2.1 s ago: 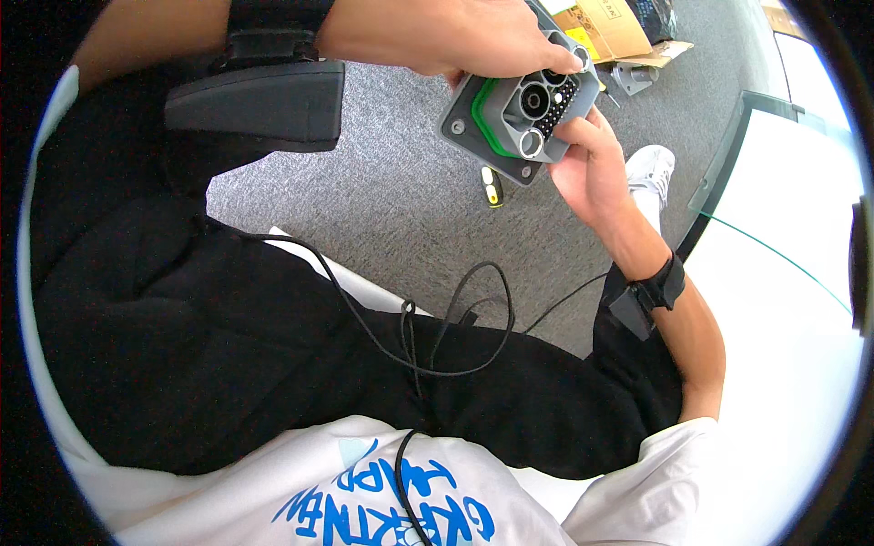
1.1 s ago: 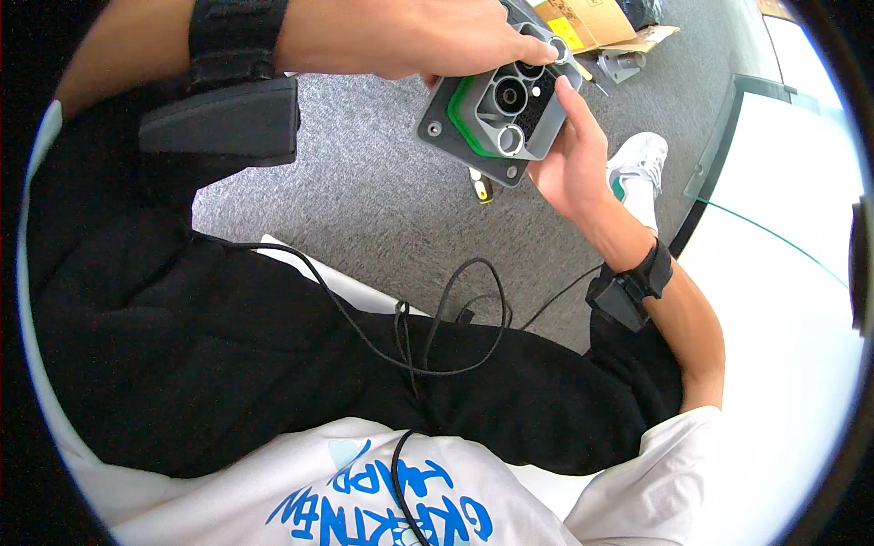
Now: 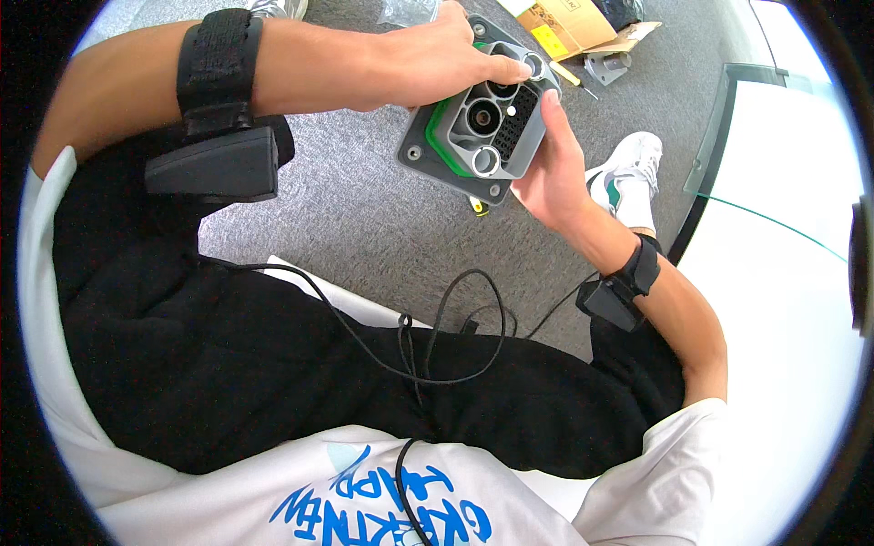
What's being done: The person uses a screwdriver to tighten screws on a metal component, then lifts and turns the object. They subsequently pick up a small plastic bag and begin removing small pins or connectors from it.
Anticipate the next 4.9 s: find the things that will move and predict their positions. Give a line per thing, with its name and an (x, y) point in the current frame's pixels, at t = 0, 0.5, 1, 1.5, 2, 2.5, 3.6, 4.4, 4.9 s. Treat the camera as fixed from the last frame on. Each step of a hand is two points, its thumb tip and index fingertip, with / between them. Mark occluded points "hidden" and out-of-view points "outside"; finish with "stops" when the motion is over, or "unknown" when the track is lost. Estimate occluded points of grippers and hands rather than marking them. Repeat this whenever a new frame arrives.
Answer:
gray connector housing with green gasket: (479, 112) (480, 114) (488, 115) (483, 98) (493, 89) (462, 54) (464, 86) (472, 72) (496, 90)
black block with metal pins: hidden hidden hidden hidden hidden (516, 119) (546, 155) (545, 160) (547, 170)
left hand: (514, 68)/(458, 38) (519, 70)/(438, 38) (523, 62)/(445, 32) (531, 32)/(470, 29) (538, 19)/(475, 22) outside (464, 49)/(415, 18) (478, 49)/(440, 27) (465, 75)/(468, 46)
right hand: (549, 85)/(492, 81) (558, 89)/(492, 83) (574, 88)/(498, 78) (574, 73)/(492, 60) (579, 75)/(501, 64) (572, 81)/(511, 89) (552, 104)/(518, 123) (548, 126)/(538, 150) (538, 135)/(525, 152)

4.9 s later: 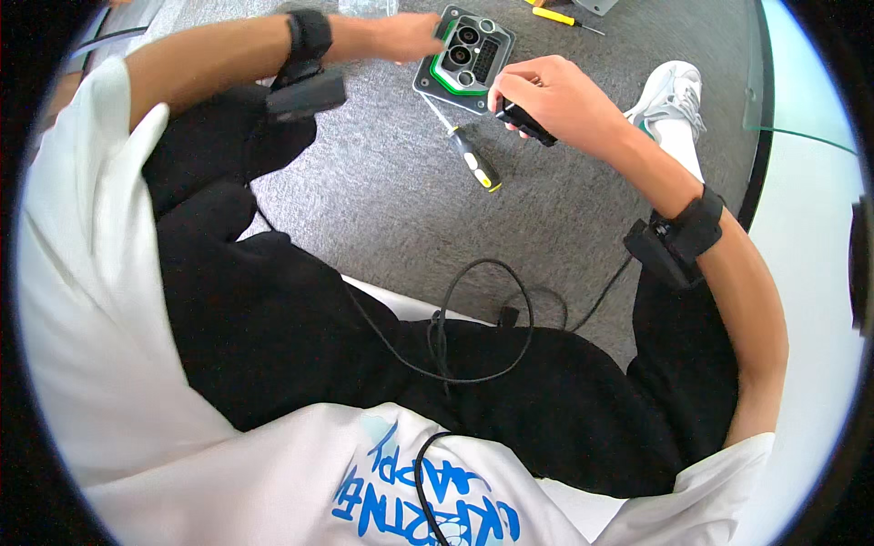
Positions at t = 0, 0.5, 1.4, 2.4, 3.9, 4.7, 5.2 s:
black block with metal pins: (526, 121) (487, 134) (341, 114) (345, 91) (353, 53) (382, 95) (363, 110)
left hand: (437, 50)/(435, 22) (372, 104)/(401, 74) (350, 120)/(363, 98) (359, 85)/(373, 42) (361, 66)/(364, 56) (337, 88)/(339, 81) (339, 86)/(340, 82)
right hand: (496, 85)/(497, 108) (465, 108)/(479, 119) (338, 54)/(337, 99) (360, 20)/(355, 62) (378, 75)/(394, 38) (416, 101)/(413, 76) (394, 110)/(386, 93)

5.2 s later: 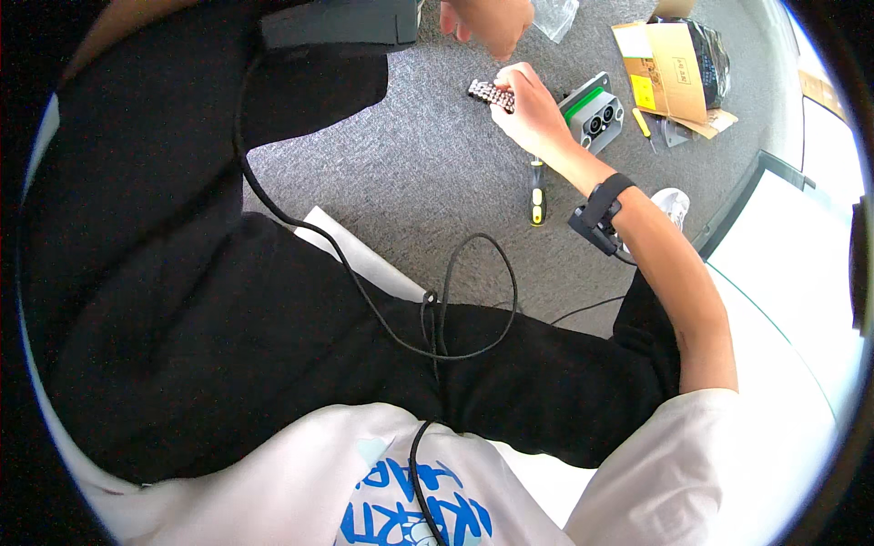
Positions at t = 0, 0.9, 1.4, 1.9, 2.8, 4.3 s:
small clear plastic bag: (554, 18) (550, 27) (556, 30) (597, 74) (647, 157) (608, 149)
left hand: (488, 55)/(478, 46) (475, 55)/(460, 47) (483, 54)/(470, 43) (596, 17)/(536, 27) (634, 86)/(599, 60) (612, 84)/(589, 81)
right hand: (496, 104)/(501, 86) (546, 39)/(546, 30) (569, 28)/(566, 24) (605, 80)/(597, 68) (643, 114)/(636, 98) (625, 115)/(626, 108)

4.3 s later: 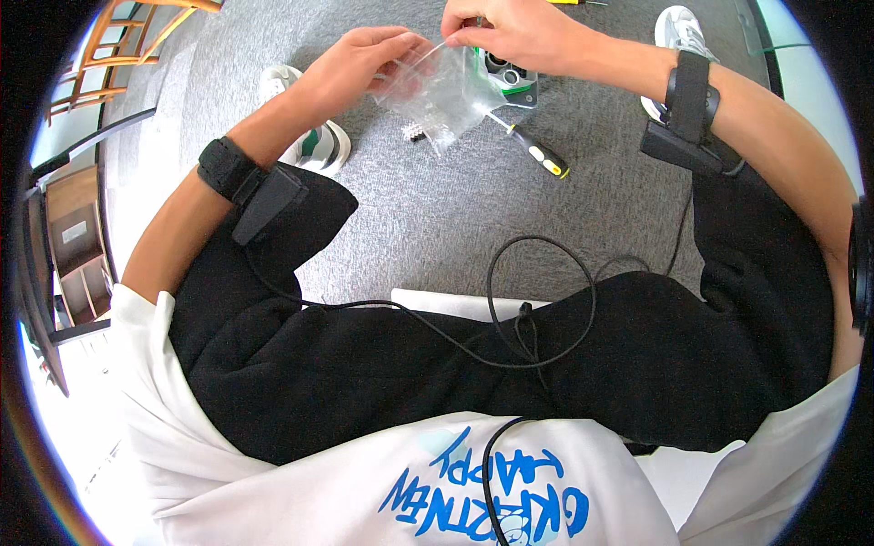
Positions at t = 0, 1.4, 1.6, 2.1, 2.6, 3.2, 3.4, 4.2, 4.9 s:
small clear plastic bag: (440, 93) (424, 65) (421, 67) (447, 85) (436, 84) (435, 98) (430, 109) (416, 157) (438, 106)
left hand: (418, 43)/(430, 52) (405, 68)/(427, 30) (391, 67)/(409, 38) (414, 79)/(410, 81) (400, 73)/(442, 59) (383, 107)/(405, 109) (373, 130)/(393, 134) (356, 158)/(400, 171) (411, 119)/(448, 111)
right hand: (452, 43)/(453, 35) (457, 77)/(439, 58) (457, 88)/(429, 59) (490, 107)/(450, 96) (491, 101)/(504, 93) (475, 89)/(467, 84) (468, 103)/(459, 98) (450, 131)/(429, 123) (473, 117)/(479, 112)

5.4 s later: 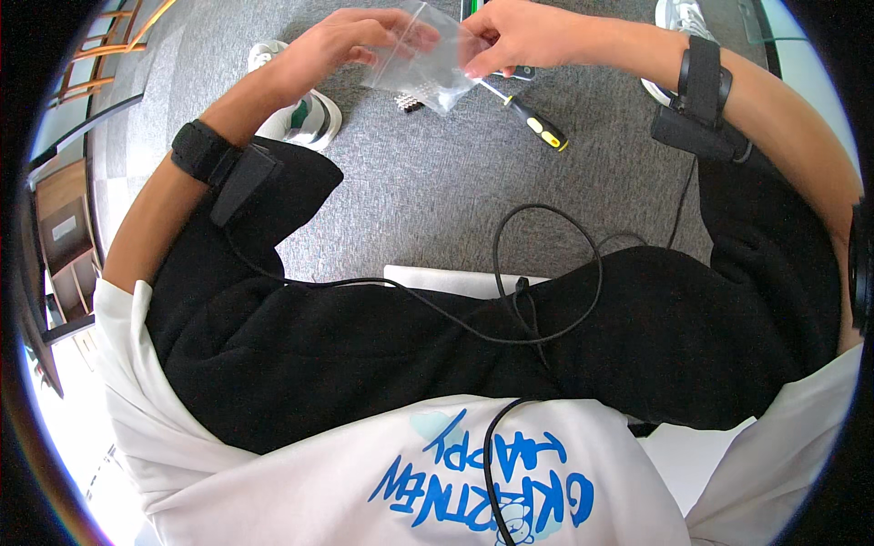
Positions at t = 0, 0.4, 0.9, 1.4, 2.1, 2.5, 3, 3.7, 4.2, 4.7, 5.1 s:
small clear plastic bag: (425, 59) (410, 50) (412, 41) (419, 15) outside (412, 5) outside (352, 96) (358, 76) stops
left hand: (393, 46)/(431, 44) (396, 27)/(404, 27) (389, 16)/(405, 7) outside outside outside outside (371, 71)/(365, 71) (371, 59)/(376, 53) (363, 62)/(378, 54) (362, 63)/(375, 55)
right hand: (469, 76)/(474, 65) (466, 59)/(478, 64) (449, 54)/(446, 43) (436, 54)/(434, 52) (508, 2)/(506, 9) outside outside (452, 68)/(444, 54) (451, 94)/(455, 79) (445, 80)/(444, 78) (446, 75)/(448, 78)

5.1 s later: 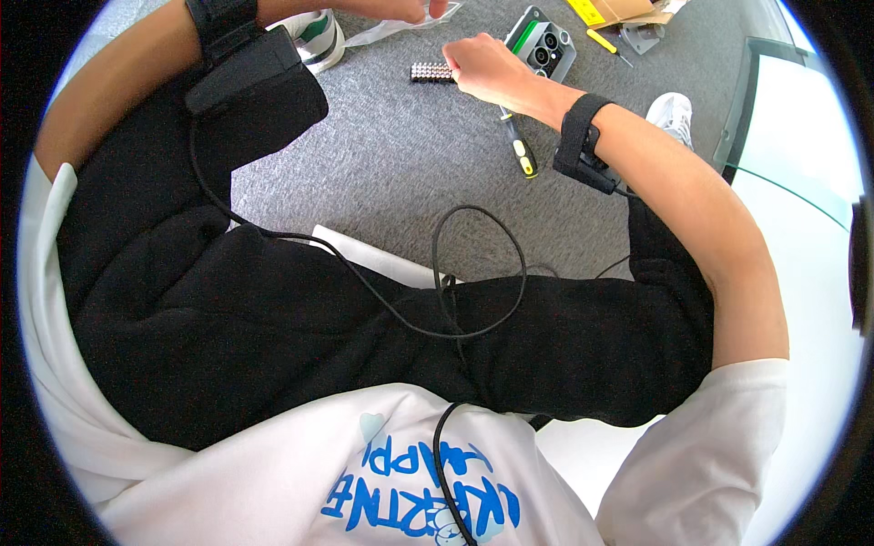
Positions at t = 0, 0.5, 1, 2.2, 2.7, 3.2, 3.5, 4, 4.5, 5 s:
small clear plastic bag: (396, 27) (393, 28) (392, 30) (451, 67) (475, 78) (470, 76) (470, 75) (468, 75) (453, 65) (388, 33)
bunch of small metal pins: hidden hidden hidden (480, 17) (492, 41) (482, 41) (484, 42) hidden hidden hidden
left hand: (415, 14)/(424, 14) (410, 11)/(421, 13) (412, 12)/(420, 13) (440, 67)/(422, 33) (467, 74)/(492, 38) (464, 71)/(467, 40) (461, 69)/(464, 35) (461, 66)/(471, 37) (452, 58)/(461, 29) (397, 35)/(378, 7)
right hand: (462, 66)/(463, 69) (456, 67)/(456, 66) (455, 74)/(445, 69) (501, 14)/(500, 4) (505, 36)/(495, 26) (497, 38)/(486, 27) (498, 39)/(488, 27) (496, 35)/(487, 25) (477, 21)/(467, 13) (469, 47)/(473, 46)

